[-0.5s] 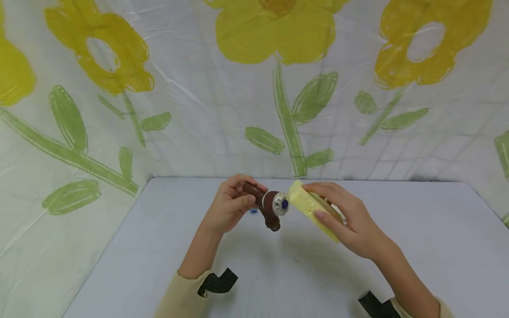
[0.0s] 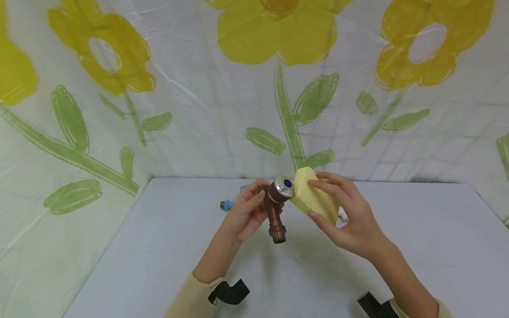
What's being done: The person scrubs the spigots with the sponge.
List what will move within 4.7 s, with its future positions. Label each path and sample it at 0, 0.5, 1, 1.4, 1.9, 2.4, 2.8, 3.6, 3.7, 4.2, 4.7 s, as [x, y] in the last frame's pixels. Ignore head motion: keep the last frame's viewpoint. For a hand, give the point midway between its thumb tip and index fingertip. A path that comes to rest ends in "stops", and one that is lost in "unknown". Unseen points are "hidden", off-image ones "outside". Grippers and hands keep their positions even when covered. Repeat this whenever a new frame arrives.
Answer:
brown spigot: [272, 204] [270, 203] [272, 198] [271, 190] [269, 186] [283, 199] [283, 201] [288, 208] [287, 207] [276, 198] [269, 194]
yellow sponge: [315, 196] [315, 202] [311, 204] [311, 204] [314, 202] [314, 197] [318, 198] [324, 195] [325, 193] [327, 192] [338, 196]
left hand: [265, 189] [262, 188] [262, 187] [260, 187] [257, 184] [273, 197] [269, 194] [277, 201] [276, 200] [265, 186] [258, 184]
right hand: [307, 198] [304, 206] [302, 205] [303, 205] [305, 204] [309, 201] [316, 193] [320, 193] [322, 191] [323, 190] [331, 193]

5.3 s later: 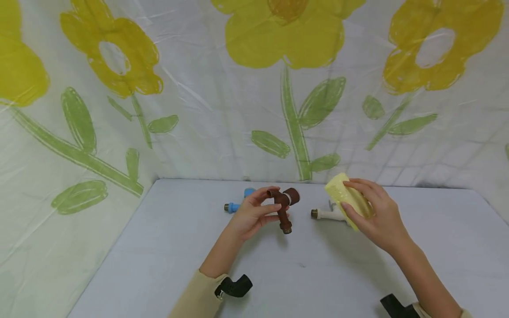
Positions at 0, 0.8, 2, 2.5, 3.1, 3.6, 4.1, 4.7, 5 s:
brown spigot: [282, 202] [295, 205] [292, 204] [291, 207] [297, 214] stops
blue spigot: [236, 207] [236, 207] [236, 207] [236, 207] [236, 207] [249, 207] [248, 204] [268, 199] [284, 204]
yellow sponge: [348, 200] [353, 199] [356, 200] [353, 199] [338, 199] [335, 199] [336, 199] [330, 200] [316, 208]
left hand: [276, 198] [295, 208] [295, 211] [288, 204] [242, 197] [239, 208] [238, 205] [257, 202] [270, 207]
right hand: [341, 196] [347, 194] [349, 195] [346, 196] [332, 195] [329, 195] [329, 196] [322, 201] [309, 210]

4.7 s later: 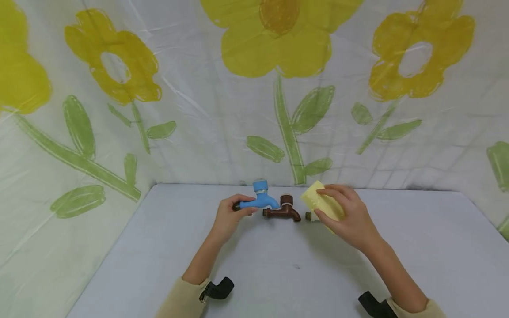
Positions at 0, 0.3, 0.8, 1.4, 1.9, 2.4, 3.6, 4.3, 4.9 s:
blue spigot: [262, 200] [275, 204] [282, 202] [290, 205] [294, 210] [297, 214] [288, 200] [289, 198] [277, 211]
yellow sponge: [322, 202] [309, 210] [313, 207] [318, 203] [317, 202] [317, 201] [303, 218] stops
left hand: [252, 205] [265, 210] [269, 206] [273, 209] [278, 214] [280, 218] [275, 212] stops
right hand: [315, 203] [302, 211] [306, 209] [308, 206] [308, 204] [308, 205] [294, 224] [294, 222] [293, 220]

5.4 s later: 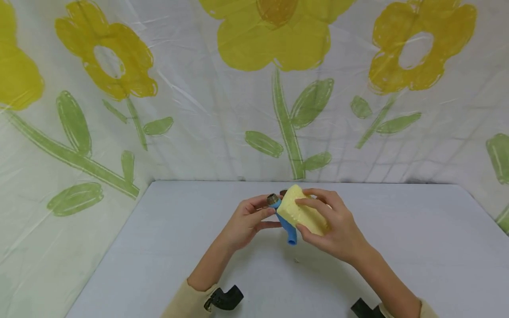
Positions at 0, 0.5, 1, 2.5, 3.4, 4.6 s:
blue spigot: [287, 225] [288, 225] [291, 230] [278, 214] stops
yellow sponge: [301, 211] [304, 210] [303, 210] [311, 207] [311, 205] [303, 210]
left hand: [277, 205] [280, 207] [282, 213] [278, 216] [271, 198] [266, 193]
right hand: [295, 214] [297, 211] [296, 214] [303, 207] [305, 207] [295, 213]

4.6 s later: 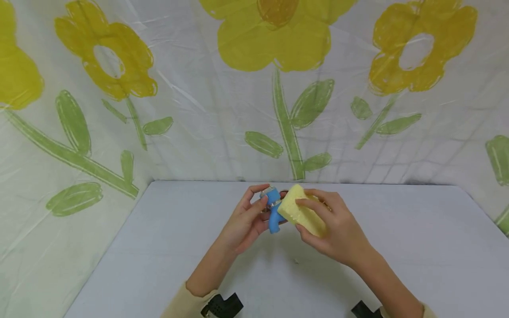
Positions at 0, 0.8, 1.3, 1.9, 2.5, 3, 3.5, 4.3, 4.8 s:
blue spigot: [275, 212] [273, 202] [274, 203] [276, 200] [270, 200] [278, 211] [286, 215] [290, 220] [278, 205]
yellow sponge: [302, 211] [294, 222] [297, 217] [298, 218] [295, 221] [305, 210] [310, 209] [309, 209] [302, 217]
left hand: [265, 193] [262, 192] [266, 194] [266, 202] [258, 198] [273, 199] [276, 207] [279, 211] [266, 200]
right hand: [295, 214] [286, 226] [289, 222] [288, 221] [287, 224] [300, 213] [304, 208] [308, 203] [296, 207]

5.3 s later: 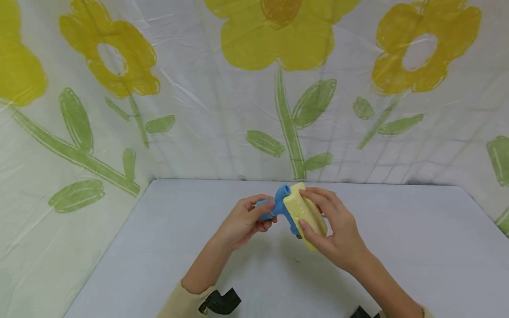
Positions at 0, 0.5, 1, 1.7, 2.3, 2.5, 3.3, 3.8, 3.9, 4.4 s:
blue spigot: [281, 205] [279, 205] [263, 193] [257, 187] [256, 186] [255, 185] [272, 201] [280, 220] stops
left hand: [274, 204] [270, 202] [255, 193] [247, 188] [246, 186] [246, 186] [263, 194] [276, 202] [278, 201] [274, 204]
right hand: [296, 207] [295, 210] [292, 216] [293, 214] [295, 212] [295, 213] [304, 204] [296, 211] stops

